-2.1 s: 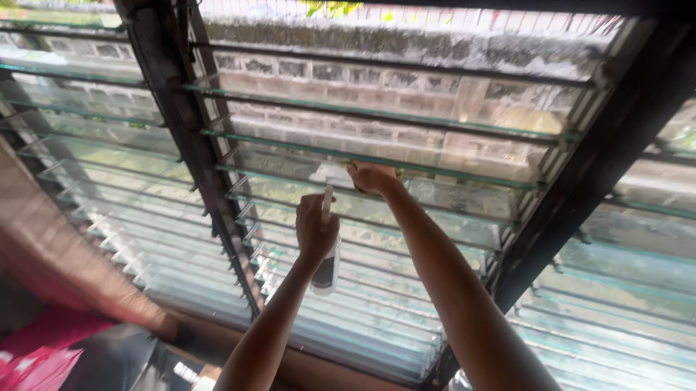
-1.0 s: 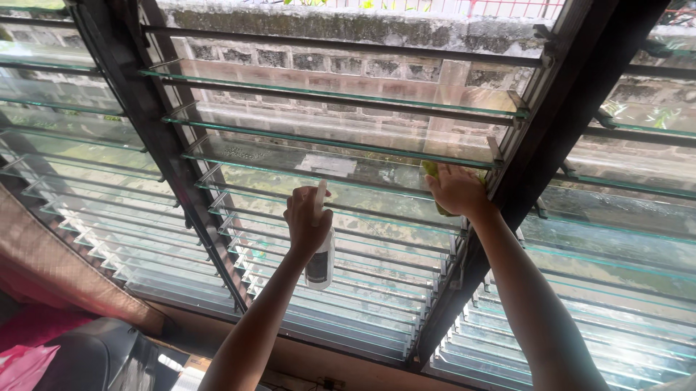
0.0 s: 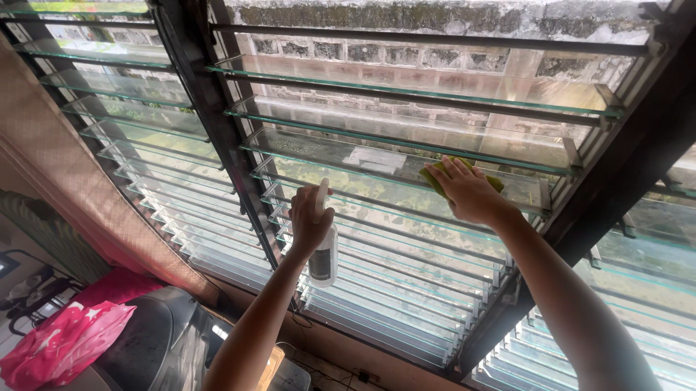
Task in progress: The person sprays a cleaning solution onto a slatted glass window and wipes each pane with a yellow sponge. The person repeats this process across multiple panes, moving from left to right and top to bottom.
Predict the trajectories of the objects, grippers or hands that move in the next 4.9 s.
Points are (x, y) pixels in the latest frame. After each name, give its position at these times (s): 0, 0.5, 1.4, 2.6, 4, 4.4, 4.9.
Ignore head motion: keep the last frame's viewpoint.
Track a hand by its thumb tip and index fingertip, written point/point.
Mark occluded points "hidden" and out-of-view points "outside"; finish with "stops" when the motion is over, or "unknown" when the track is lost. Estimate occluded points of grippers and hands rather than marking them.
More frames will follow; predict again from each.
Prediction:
white spray bottle with dark label: (323, 249) (312, 253) (295, 258) (285, 278) (438, 299) (430, 293) (379, 273)
yellow-green sponge cloth: (455, 178) (402, 166) (327, 151) (290, 145) (554, 251) (517, 234) (494, 224)
left hand: (328, 212)/(328, 191) (316, 217)/(314, 198) (295, 222)/(291, 205) (283, 244)/(276, 227) (472, 261)/(477, 254) (457, 252)/(465, 244) (394, 239)/(399, 221)
right hand: (450, 200)/(427, 164) (397, 183)/(374, 153) (323, 168)/(300, 141) (285, 160)/(266, 137) (562, 251)/(573, 244) (515, 243)/(518, 234) (477, 223)/(486, 225)

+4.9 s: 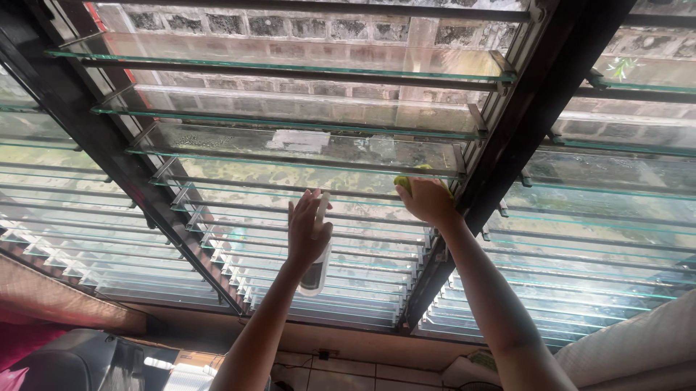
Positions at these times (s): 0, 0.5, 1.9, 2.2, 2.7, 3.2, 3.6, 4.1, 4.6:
white spray bottle with dark label: (316, 261) (317, 251) (323, 235) (320, 270) (300, 275) (283, 278) (277, 281) (260, 275) (250, 262)
yellow-green sponge cloth: (413, 188) (405, 199) (391, 198) (395, 194) (391, 193) (381, 193) (351, 189) (331, 190) (329, 187)
left hand: (325, 223)/(326, 204) (323, 221)/(323, 203) (324, 227)/(323, 203) (327, 227)/(330, 214) (304, 224)/(306, 214) (281, 221)/(283, 214) (274, 230)/(275, 215) (251, 221)/(253, 214) (232, 220)/(230, 210)
right hand: (399, 189)/(407, 190) (397, 198)/(399, 182) (383, 197)/(378, 179) (384, 195)/(380, 175) (378, 196)/(376, 176) (365, 198)/(365, 175) (334, 196)/(334, 173) (314, 198)/(314, 173) (311, 198)/(311, 173)

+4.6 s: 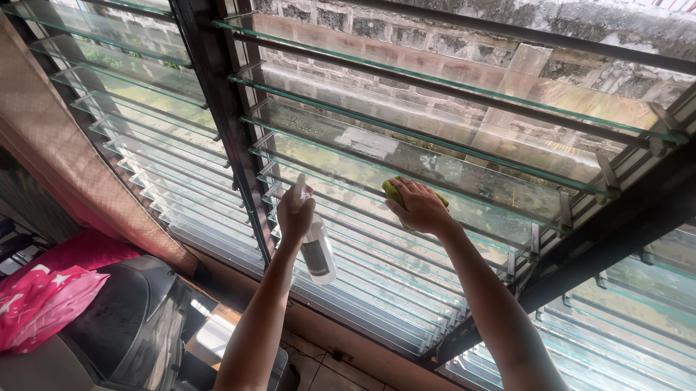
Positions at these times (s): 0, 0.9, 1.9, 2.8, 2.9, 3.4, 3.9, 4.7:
white spray bottle with dark label: (314, 244) (300, 250) (299, 225) (298, 229) (300, 227) (299, 244) (296, 226) (296, 257)
yellow-green sponge cloth: (407, 197) (339, 174) (277, 162) (323, 172) (336, 174) (414, 204) (412, 206) (338, 176)
left hand: (310, 202)/(310, 192) (303, 214)/(294, 192) (309, 219)/(298, 195) (306, 220)/(297, 194) (306, 220)/(297, 195) (306, 219)/(297, 194) (305, 219)/(295, 193) (298, 221)/(297, 199)
right hand: (387, 202)/(394, 178) (324, 188)/(324, 163) (262, 167)/(259, 145) (306, 165)/(313, 155) (323, 170)/(330, 158) (397, 201)/(400, 181) (405, 228)/(392, 190) (341, 184)/(317, 163)

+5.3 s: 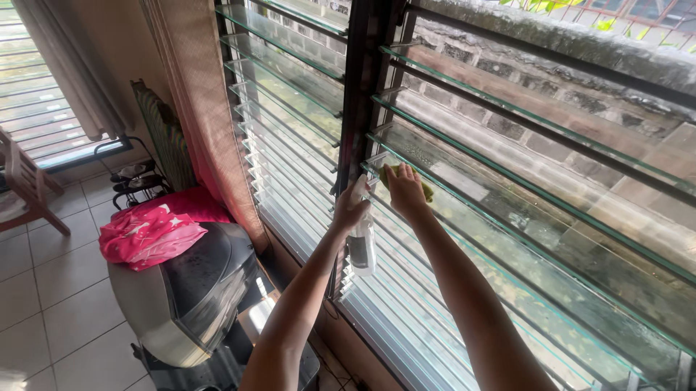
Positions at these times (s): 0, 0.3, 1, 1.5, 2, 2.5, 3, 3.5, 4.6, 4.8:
white spray bottle with dark label: (361, 237) (357, 236) (370, 226) (365, 228) (365, 229) (365, 230) (376, 258) (413, 295) (476, 377) (486, 386)
yellow-green sponge cloth: (401, 181) (391, 175) (401, 191) (393, 176) (401, 182) (432, 199) (478, 234) (547, 287) (626, 384) (625, 388)
left hand: (364, 204)/(362, 177) (365, 203)/(365, 180) (384, 195)/(382, 168) (383, 194)/(380, 176) (381, 192)/(378, 173) (384, 194)/(379, 167) (388, 228)/(386, 198) (433, 267)/(438, 234) (525, 353)/(535, 350) (537, 360)/(544, 357)
right hand: (397, 194)/(386, 165) (384, 182)/(375, 156) (390, 172)/(391, 161) (384, 157)/(386, 157) (400, 164)/(409, 162) (430, 179)/(433, 195) (477, 211)/(484, 206) (541, 270)/(546, 267) outside/(631, 376) outside/(631, 379)

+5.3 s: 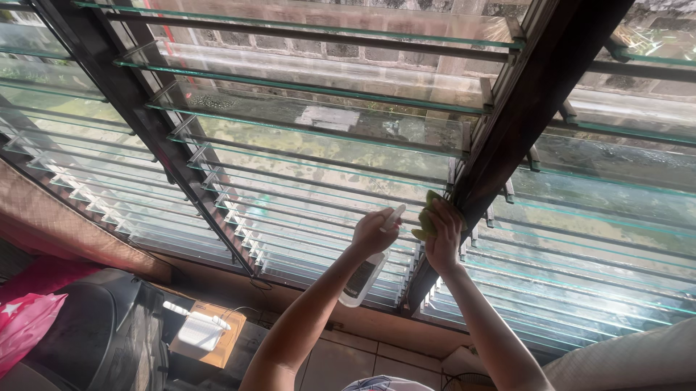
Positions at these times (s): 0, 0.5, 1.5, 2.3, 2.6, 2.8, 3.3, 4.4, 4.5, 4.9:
white spray bottle with dark label: (365, 269) (365, 265) (333, 263) (310, 264) (302, 266) (294, 264) (267, 260) (224, 272) (224, 268) (236, 267)
yellow-green sponge cloth: (428, 216) (422, 212) (415, 200) (382, 194) (374, 192) (366, 188) (315, 184) (218, 175) (219, 176) (223, 171)
left hand: (396, 227)/(398, 221) (388, 223)/(390, 218) (342, 232)/(342, 214) (316, 226)/(316, 212) (308, 225)/(309, 215) (299, 221)/(298, 210) (264, 219)/(261, 210) (217, 237)/(210, 221) (218, 234)/(209, 215) (234, 235)/(227, 217)
right hand: (431, 225)/(429, 213) (423, 220)/(419, 204) (397, 185)/(418, 170) (359, 191)/(371, 172) (351, 190)/(361, 172) (344, 192)/(351, 174) (291, 197)/(301, 169) (203, 189)/(196, 168) (208, 194)/(197, 173) (201, 166)/(212, 151)

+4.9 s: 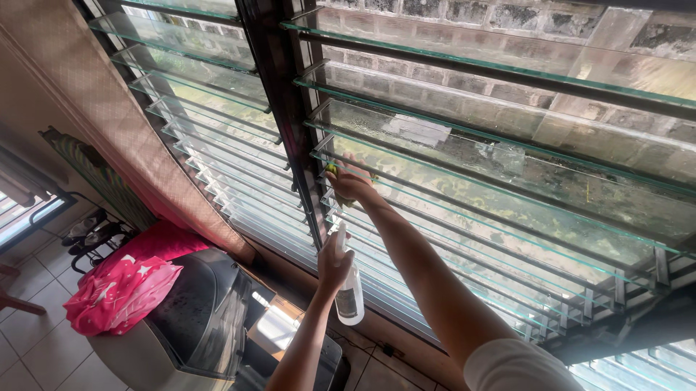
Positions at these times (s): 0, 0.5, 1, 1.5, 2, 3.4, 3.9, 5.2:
white spray bottle with dark label: (347, 287) (347, 297) (384, 290) (411, 295) (442, 307) (484, 337) (470, 329) (444, 333)
yellow-green sponge cloth: (344, 181) (368, 184) (411, 196) (459, 219) (525, 251) (549, 289) (497, 252) (541, 276)
left hand: (350, 253)/(346, 233) (352, 260)/(350, 244) (391, 255)/(392, 237) (424, 261)/(427, 242) (458, 273)/(463, 255) (508, 303)/(513, 286) (488, 293)/(492, 274) (467, 288)/(468, 282)
right hand: (327, 174)/(336, 159) (354, 168)/(365, 163) (398, 181)/(408, 179) (444, 202)/(453, 201) (511, 231)/(519, 226) (532, 291)/(536, 278) (475, 253)/(479, 235) (519, 273)/(531, 254)

